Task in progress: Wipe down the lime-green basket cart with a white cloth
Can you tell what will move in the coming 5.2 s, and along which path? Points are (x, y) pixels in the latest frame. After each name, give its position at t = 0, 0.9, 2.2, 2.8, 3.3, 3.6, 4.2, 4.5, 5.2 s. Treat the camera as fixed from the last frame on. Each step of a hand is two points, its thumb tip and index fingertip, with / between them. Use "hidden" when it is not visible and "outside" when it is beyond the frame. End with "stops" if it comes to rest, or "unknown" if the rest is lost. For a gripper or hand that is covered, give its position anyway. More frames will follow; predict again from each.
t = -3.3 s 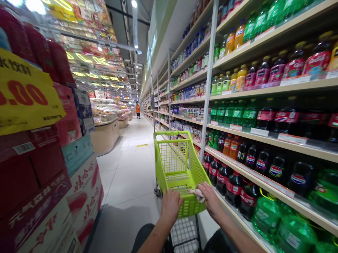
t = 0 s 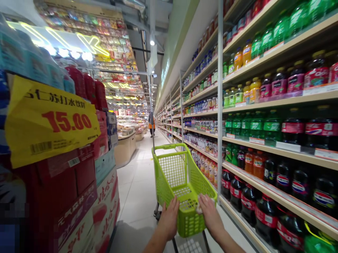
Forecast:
lime-green basket cart: (183, 187) (185, 187) (184, 196) (183, 192) stops
white cloth: (200, 207) (201, 209) (219, 208) (201, 217) (200, 217) (203, 213) (202, 213) (194, 217) (197, 217)
left hand: (175, 222)/(179, 201) (177, 215)/(183, 194) (174, 216)/(184, 206) (167, 218)/(175, 201) (168, 220)/(178, 201) (171, 219)/(179, 200) (174, 221)/(179, 200) (175, 223)/(180, 201) (179, 225)/(182, 203)
right hand: (201, 210)/(192, 201) (204, 211)/(195, 202) (221, 210)/(213, 201) (203, 217)/(194, 208) (203, 219)/(194, 208) (202, 219)/(194, 207) (203, 218)/(193, 207) (197, 223)/(187, 210) (196, 226)/(186, 213)

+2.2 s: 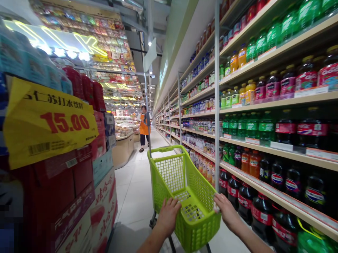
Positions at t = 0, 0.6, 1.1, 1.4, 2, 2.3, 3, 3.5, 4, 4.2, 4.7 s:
lime-green basket cart: (182, 195) (181, 192) (181, 192) (181, 191) stops
white cloth: (217, 206) (199, 216) (197, 216) (201, 212) (200, 211) (192, 216) (195, 216) (196, 218) (200, 217) (200, 213) (194, 219)
left hand: (172, 215)/(182, 205) (165, 217)/(173, 201) (167, 219)/(176, 201) (169, 218)/(177, 200) (172, 220)/(177, 200) (173, 222)/(179, 200) (177, 223)/(180, 202) (178, 221)/(182, 203) (174, 217)/(181, 203) stops
right hand: (218, 209)/(210, 200) (200, 215)/(192, 207) (201, 217)/(192, 207) (200, 217)/(191, 206) (200, 216)/(191, 206) (195, 221)/(185, 209) (193, 224)/(184, 212) (198, 225)/(187, 212) (202, 222)/(192, 210) (200, 221)/(190, 208) (199, 223)/(189, 211)

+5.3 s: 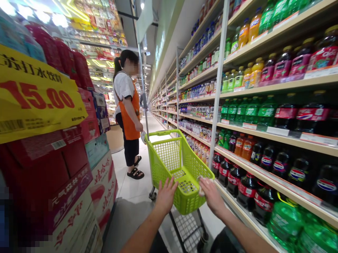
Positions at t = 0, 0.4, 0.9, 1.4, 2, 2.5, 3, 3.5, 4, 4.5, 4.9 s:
lime-green basket cart: (176, 170) (177, 169) (176, 171) (177, 170) (179, 176) (179, 177) (176, 176) (177, 178) (177, 177) (176, 176) (179, 179)
white cloth: (202, 186) (202, 182) (208, 180) (195, 191) (221, 181) (196, 174) (181, 175) (203, 177) (205, 178) (216, 179) (200, 177)
left hand: (169, 193)/(178, 182) (168, 192)/(176, 182) (165, 193)/(173, 183) (176, 191)/(176, 186) (170, 182)/(175, 170) (170, 182)/(174, 169) (166, 182)/(169, 168) (166, 180)/(169, 169) (165, 184)/(169, 170) (165, 186)/(170, 171) (127, 174)/(129, 159)
right hand: (204, 191)/(195, 183) (204, 187)/(196, 180) (207, 187)/(199, 179) (198, 195)/(190, 185) (226, 188)/(219, 178) (202, 181)/(197, 170) (186, 177)/(181, 168) (205, 179)/(199, 172) (207, 180)/(202, 173) (216, 181)/(212, 174) (201, 178)/(195, 171)

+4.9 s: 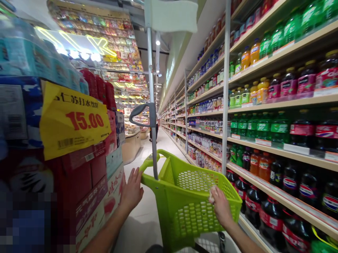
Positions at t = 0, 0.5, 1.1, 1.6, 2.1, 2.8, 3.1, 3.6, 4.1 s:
lime-green basket cart: (189, 197) (189, 191) (188, 191) (189, 191) (188, 193) (189, 191) (188, 189) (188, 185) (186, 183)
white cloth: (212, 197) (171, 183) (164, 183) (177, 186) (195, 192) (225, 198) (228, 195) (224, 193) (220, 193)
left hand: (140, 187)/(143, 172) (149, 190)/(155, 173) (148, 192)/(154, 174) (153, 190)/(158, 173) (168, 195)/(175, 182) (179, 201)/(181, 184) (176, 197)/(180, 182) (176, 195)/(179, 179) (166, 184)/(169, 174)
right hand: (213, 198)/(206, 189) (176, 187)/(170, 178) (169, 187)/(164, 175) (184, 192)/(177, 181) (203, 197)/(195, 187) (230, 202)/(223, 191) (231, 199)/(223, 189) (228, 198)/(222, 189) (225, 198)/(218, 189)

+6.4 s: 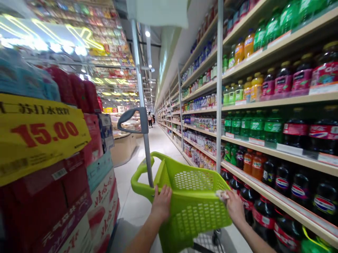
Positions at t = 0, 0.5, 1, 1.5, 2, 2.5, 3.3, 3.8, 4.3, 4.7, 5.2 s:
white cloth: (222, 196) (222, 199) (218, 196) (205, 191) (221, 197) (208, 195) (193, 195) (153, 164) (141, 170) (148, 194) (166, 192)
left hand: (169, 208)/(172, 189) (162, 211)/(166, 190) (161, 210)/(167, 190) (160, 212)/(166, 191) (160, 210)/(166, 190) (161, 208)/(167, 189) (159, 206)/(165, 189) (137, 200)/(142, 180) (131, 204)/(138, 182) (129, 211)/(135, 187) (145, 223)/(150, 198)
right hand: (228, 196)/(224, 191) (224, 202)/(215, 193) (218, 202)/(211, 192) (210, 188)/(206, 185) (222, 201)/(217, 196) (213, 202)/(205, 193) (205, 203)/(196, 194) (156, 172)/(148, 164) (147, 178)/(138, 173) (152, 204)/(145, 198) (169, 210)/(163, 201)

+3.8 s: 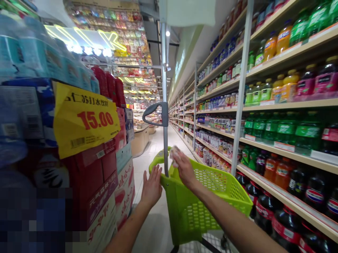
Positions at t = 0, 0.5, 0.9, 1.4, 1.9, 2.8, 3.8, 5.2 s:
lime-green basket cart: (198, 193) (198, 193) (200, 188) (200, 188) (201, 181) (191, 182) (192, 185) (188, 185)
white cloth: (174, 156) (163, 160) (167, 183) (183, 185) (195, 186) (208, 197) (231, 198) (220, 191)
left hand: (158, 187)/(163, 170) (152, 189)/(158, 171) (151, 195)/(156, 175) (164, 208)/(169, 187) (190, 189)/(191, 175) (192, 198)/(194, 182) (190, 204)/(193, 187) (189, 206)/(192, 190)
right hand: (176, 164)/(170, 155) (168, 168)/(160, 162) (171, 193)/(164, 186) (185, 202)/(180, 192) (202, 197)/(195, 188) (215, 203)/(207, 195) (239, 209)/(229, 197) (223, 199)/(221, 187)

